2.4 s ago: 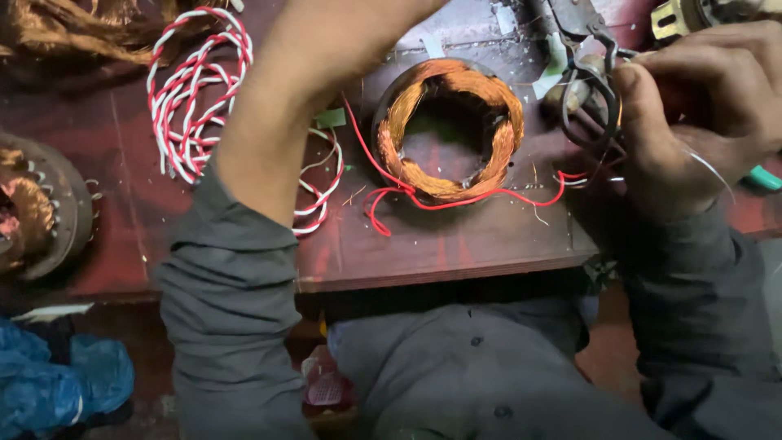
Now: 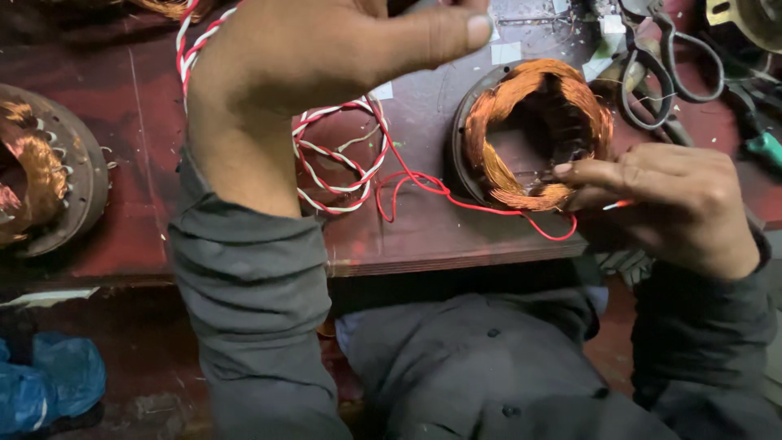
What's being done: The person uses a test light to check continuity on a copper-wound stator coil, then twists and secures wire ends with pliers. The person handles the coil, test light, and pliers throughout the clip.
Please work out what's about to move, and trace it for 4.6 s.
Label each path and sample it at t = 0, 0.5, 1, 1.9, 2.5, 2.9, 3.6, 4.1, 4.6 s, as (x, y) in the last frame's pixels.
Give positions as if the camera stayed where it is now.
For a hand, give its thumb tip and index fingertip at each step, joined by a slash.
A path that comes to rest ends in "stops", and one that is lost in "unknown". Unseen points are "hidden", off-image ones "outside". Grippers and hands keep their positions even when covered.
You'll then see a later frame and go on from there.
red test lead wire with probes: (458, 202) (455, 183) (484, 158) (470, 210) (453, 218) (454, 216) (456, 226) (458, 216) (458, 198)
right hand: (588, 205)/(570, 160) (634, 191)/(663, 163) (703, 207)/(653, 166) (606, 211)/(625, 205) (613, 218)/(632, 210) (609, 219)/(628, 212) stops

